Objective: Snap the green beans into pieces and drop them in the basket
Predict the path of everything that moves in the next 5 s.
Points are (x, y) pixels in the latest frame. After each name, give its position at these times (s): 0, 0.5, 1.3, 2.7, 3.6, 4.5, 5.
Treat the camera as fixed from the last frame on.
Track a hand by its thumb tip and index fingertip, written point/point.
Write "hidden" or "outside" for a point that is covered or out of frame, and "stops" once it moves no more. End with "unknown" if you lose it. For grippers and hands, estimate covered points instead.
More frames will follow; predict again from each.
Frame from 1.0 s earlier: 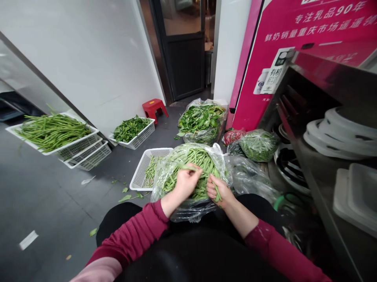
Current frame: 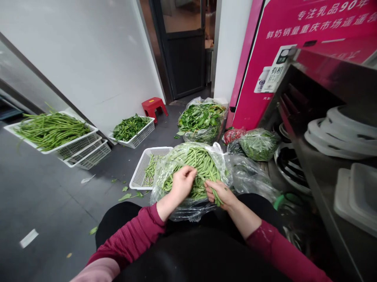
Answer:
bunch of snapped green beans: (216, 197) (212, 205) (237, 175) hidden (213, 185) (209, 184) (212, 179)
long green bean: hidden hidden hidden (198, 157) (196, 178) (209, 154) (219, 164)
left hand: (199, 173)/(199, 176) (200, 193)/(200, 195) (204, 177)/(202, 176) (193, 169)/(192, 170) (194, 168)/(192, 170) (198, 164)/(195, 171) (203, 177)/(202, 174)
right hand: (206, 180)/(207, 187) (204, 193)/(202, 195) (229, 166)/(232, 167) unknown

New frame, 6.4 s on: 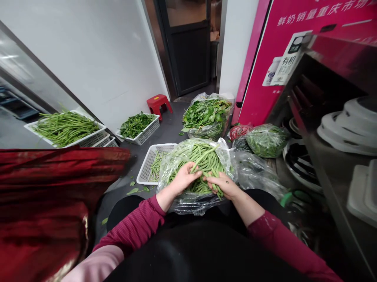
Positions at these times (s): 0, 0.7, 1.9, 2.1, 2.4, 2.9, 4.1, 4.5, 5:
bunch of snapped green beans: (216, 186) (216, 184) (214, 185) (214, 181) (213, 181) (217, 178) (213, 192) (217, 185) (214, 192)
left hand: (202, 173)/(197, 171) (193, 167)/(192, 169) (201, 171)/(197, 179) (199, 164)/(200, 173) (206, 175)/(206, 182) (204, 179)/(204, 184) (197, 161)/(200, 163) (199, 168)/(199, 169) (204, 175)/(207, 176)
right hand: (207, 178)/(204, 179) (208, 177)/(209, 182) (206, 182)/(206, 178) (208, 173)/(207, 169) (209, 169)/(208, 168) (215, 164)/(214, 164) (206, 183)/(202, 184) (212, 170)/(215, 173) (206, 180)/(204, 181)

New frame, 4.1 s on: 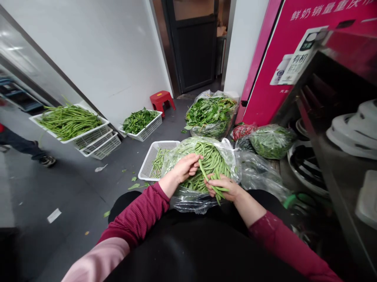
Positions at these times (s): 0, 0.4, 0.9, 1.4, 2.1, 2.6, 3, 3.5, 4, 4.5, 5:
bunch of snapped green beans: (217, 190) (221, 184) (217, 191) (219, 194) (215, 184) (219, 184) (218, 191) (219, 187) (219, 191) (219, 195) (226, 180)
left hand: (201, 158)/(204, 161) (203, 166)/(202, 167) (208, 173)/(210, 174) (197, 174)/(197, 173) (207, 186)/(202, 190) (201, 172)/(205, 169) (209, 157)/(208, 162) (211, 165)/(206, 168) (207, 173)/(209, 169) (208, 160)/(206, 162) (208, 176)/(209, 180)
right hand: (209, 181)/(205, 182) (216, 168)/(218, 172) (210, 178)/(207, 179) (210, 181)/(209, 180) (209, 173)/(210, 173) (215, 176)/(212, 174) (213, 182)/(209, 179) (215, 171)/(216, 175) (211, 178)/(210, 180) (211, 180)/(208, 182) (219, 168)/(219, 171)

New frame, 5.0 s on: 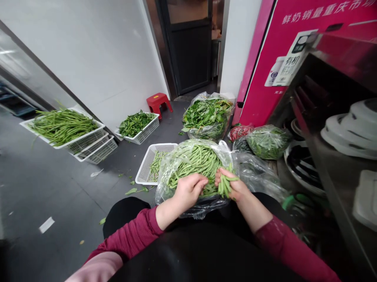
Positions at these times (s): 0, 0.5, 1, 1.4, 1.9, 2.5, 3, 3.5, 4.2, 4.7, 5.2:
bunch of snapped green beans: (224, 184) (216, 201) (228, 182) (219, 184) (218, 183) (221, 188) (221, 200) (217, 202) (216, 201) (214, 202) (177, 160)
long green bean: hidden hidden hidden (202, 148) (206, 159) (205, 166) (203, 178) (203, 179) (204, 196) hidden hidden
left hand: (206, 182)/(207, 186) (206, 188)/(202, 187) (211, 171)/(210, 170) (206, 156)/(203, 158) (202, 176)/(202, 181) (203, 183)/(202, 169) (201, 159)/(198, 162) (202, 163)/(198, 166) (207, 180)/(205, 182) (203, 182)/(201, 186) (197, 193)/(197, 189)
right hand: (216, 172)/(217, 175) (206, 195)/(207, 193) (222, 172)/(222, 172) (212, 176)/(210, 172) (212, 172)/(212, 172) (214, 178)/(213, 177) (210, 190)/(210, 194) (208, 188)/(209, 193) (207, 189)/(204, 191) (207, 195)/(208, 193) (168, 152)/(170, 153)

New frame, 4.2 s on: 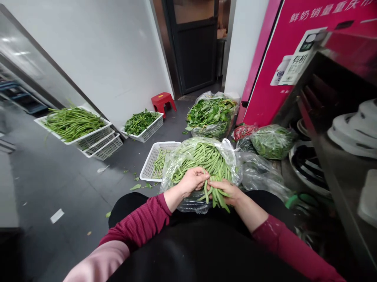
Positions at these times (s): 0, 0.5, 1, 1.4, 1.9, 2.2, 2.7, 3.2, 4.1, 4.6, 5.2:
bunch of snapped green beans: (217, 195) (216, 196) (181, 155) hidden hidden hidden hidden hidden hidden hidden hidden
left hand: (210, 175)/(207, 177) (206, 178)/(203, 181) (199, 188)/(199, 184) (195, 187)/(196, 185) (197, 172)/(196, 171) (206, 169)/(203, 168) (204, 178)/(202, 183) (202, 159)/(206, 164) (216, 168)/(218, 173) (203, 156)/(206, 163) (212, 175)/(213, 175)
right hand: (209, 184)/(207, 185) (209, 189)/(210, 188) (172, 148)/(174, 148) (164, 140)/(167, 140) (208, 171)/(208, 174) (210, 165)/(207, 172) (212, 164)/(210, 168) (212, 174)/(217, 182) (212, 170)/(210, 172) (211, 172)/(213, 181) (212, 177)/(210, 180)

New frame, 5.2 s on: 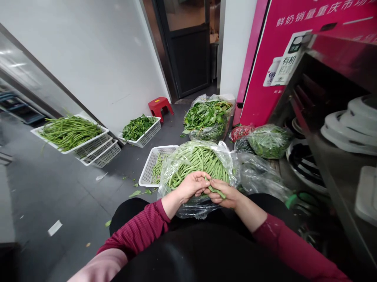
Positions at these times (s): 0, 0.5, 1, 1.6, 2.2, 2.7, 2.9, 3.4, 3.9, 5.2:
bunch of snapped green beans: (216, 191) (212, 189) (219, 189) (214, 188) (219, 189) (218, 185) (218, 198) (218, 197) (221, 178) (219, 190)
left hand: (209, 180)/(210, 180) (203, 177)/(201, 179) (196, 185)/(196, 184) (199, 175)/(198, 178) (190, 157)/(192, 160) (220, 200)/(224, 200) (201, 174)/(207, 181) (201, 178)/(196, 184) (206, 168)/(203, 169) (203, 163)/(203, 159)
right hand: (210, 181)/(208, 185) (204, 182)/(208, 184) (208, 179)/(211, 182) (207, 175)/(205, 179) (208, 176)/(206, 182) (210, 174)/(211, 181) (207, 184)/(208, 191) (207, 189)/(206, 195) (213, 167)/(216, 172) (211, 177)/(207, 178)

